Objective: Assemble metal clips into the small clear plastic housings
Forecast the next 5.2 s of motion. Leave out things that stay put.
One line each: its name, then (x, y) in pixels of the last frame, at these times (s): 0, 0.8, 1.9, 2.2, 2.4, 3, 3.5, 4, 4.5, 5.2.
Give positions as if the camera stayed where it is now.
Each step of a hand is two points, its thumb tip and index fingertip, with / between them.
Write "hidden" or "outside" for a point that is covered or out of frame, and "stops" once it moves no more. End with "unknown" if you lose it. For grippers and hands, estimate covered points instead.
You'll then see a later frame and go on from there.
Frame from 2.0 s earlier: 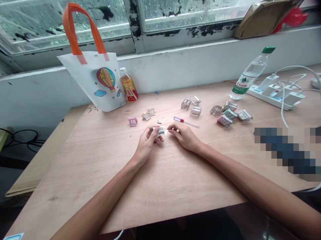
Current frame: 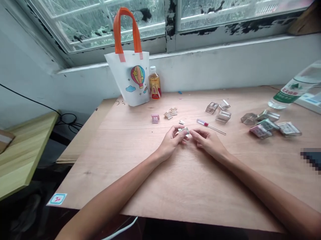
pale green plastic sharpener housing: (185, 132) (185, 130) (186, 131) (178, 129) (181, 129) (184, 130) (185, 131) (188, 131) (188, 132) (189, 134)
left hand: (190, 131)/(188, 129) (188, 128)/(188, 127) (184, 125)/(189, 126) (176, 123)/(185, 124) (180, 125)/(187, 126) (184, 126)/(188, 128) (184, 127)/(187, 127) (187, 128)/(189, 127) (187, 129)/(188, 127) (192, 135)/(193, 130)
right hand: (191, 133)/(187, 135) (195, 129)/(194, 133) (201, 122)/(198, 128) (198, 128)/(197, 124) (198, 127)/(198, 119) (196, 129)/(203, 136) (198, 127)/(195, 129) (196, 131)/(192, 128) (196, 131)/(193, 128) (194, 134)/(191, 134)

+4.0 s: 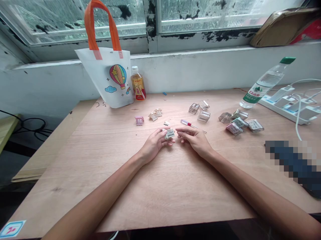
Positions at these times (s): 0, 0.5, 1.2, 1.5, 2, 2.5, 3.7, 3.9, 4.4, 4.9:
left hand: (169, 131)/(171, 130) (169, 132)/(171, 130) (174, 137)/(175, 132) (174, 138)/(175, 133) (174, 140)/(176, 134) (172, 137)/(176, 134) stops
right hand: (178, 133)/(175, 130) (178, 133)/(175, 130) (176, 136)/(174, 136) (175, 138)/(173, 138) (175, 137)/(176, 135) (174, 138)/(171, 135) (175, 134)/(176, 137) stops

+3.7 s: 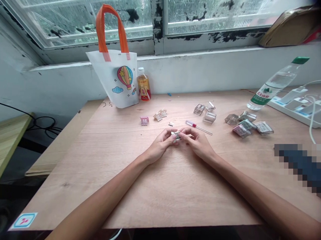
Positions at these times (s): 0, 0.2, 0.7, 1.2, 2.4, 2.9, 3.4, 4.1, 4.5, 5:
pale green plastic sharpener housing: (176, 136) (177, 136) (177, 136) (176, 138) (167, 134) (166, 132) (174, 132) (160, 121) (163, 122) (163, 123)
left hand: (178, 136)/(179, 132) (178, 136)/(180, 132) (177, 135)/(179, 131) (177, 135)/(181, 131) (172, 132)/(172, 126) (166, 128)/(170, 123) (176, 137)/(176, 127) (157, 120)/(163, 124) (165, 125)/(166, 125) (167, 127)/(166, 124)
right hand: (180, 134)/(181, 137) (180, 134)/(181, 137) (180, 134)/(181, 135) (180, 136)/(181, 137) (182, 151)/(182, 151) (182, 133)/(181, 135) (181, 132)/(181, 134) (164, 152)/(161, 150) (164, 153)/(161, 153) (171, 141)/(168, 140)

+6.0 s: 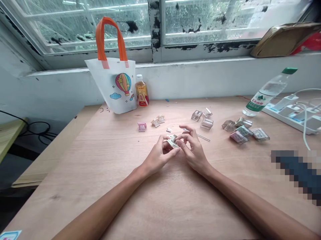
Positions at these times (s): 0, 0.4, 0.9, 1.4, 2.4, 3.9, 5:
pale green plastic sharpener housing: (173, 141) (172, 142) (173, 141) (174, 148) (175, 148) (173, 145) (173, 144)
small screwdriver with red and clear handle: (197, 135) (197, 135) (197, 135) (193, 130) (189, 141) (185, 142) (188, 146)
left hand: (180, 149)/(174, 142) (180, 150)/(174, 142) (180, 150)/(176, 140) (175, 148)/(177, 146) (176, 146)/(176, 145) (174, 143)/(175, 142) (177, 152)/(176, 142)
right hand: (178, 141)/(176, 141) (178, 141)/(177, 142) (177, 141)/(174, 134) (189, 130)/(188, 129) (189, 139)/(193, 139) (185, 145)/(181, 137) (186, 148)/(181, 140)

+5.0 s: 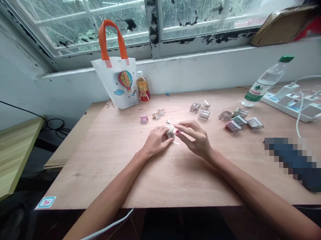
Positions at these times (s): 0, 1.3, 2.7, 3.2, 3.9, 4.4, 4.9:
small screwdriver with red and clear handle: (179, 131) (192, 127) (197, 134) stops
small flat metal blade: (177, 143) (177, 143) (175, 137) (176, 133) (175, 133) hidden hidden
left hand: (174, 140)/(174, 132) (167, 131)/(167, 126) (162, 127)/(164, 126) (163, 127)/(165, 127) (168, 131)/(169, 131) (168, 132)/(168, 133) (172, 135)/(168, 138)
right hand: (179, 135)/(174, 127) (187, 126)/(184, 123) (176, 140)/(177, 140) (177, 132)/(176, 127) (176, 132)/(176, 133) (174, 130)/(176, 135) (175, 130)/(179, 134)

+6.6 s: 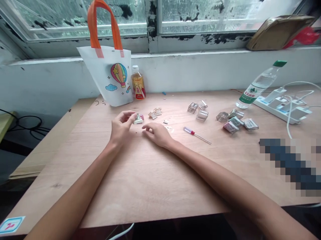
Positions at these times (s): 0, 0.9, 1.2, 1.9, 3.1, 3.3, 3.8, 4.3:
pale green plastic sharpener housing: (138, 119) (170, 137) (171, 138) (173, 136) (173, 139) (172, 138) (173, 137) (172, 134)
left hand: (138, 114)/(136, 113) (171, 134)/(170, 133) (172, 134)/(173, 136) (178, 145)/(176, 133) (179, 149)/(179, 135) (178, 149)/(177, 133) (177, 146)/(176, 132) (176, 144)/(173, 129)
right hand: (144, 131)/(142, 129) (179, 129)/(177, 131) (179, 131)/(175, 131) (178, 135)/(177, 136) (179, 138)/(176, 139) (179, 138)/(176, 137) (181, 137)/(179, 136) (181, 132)/(180, 133)

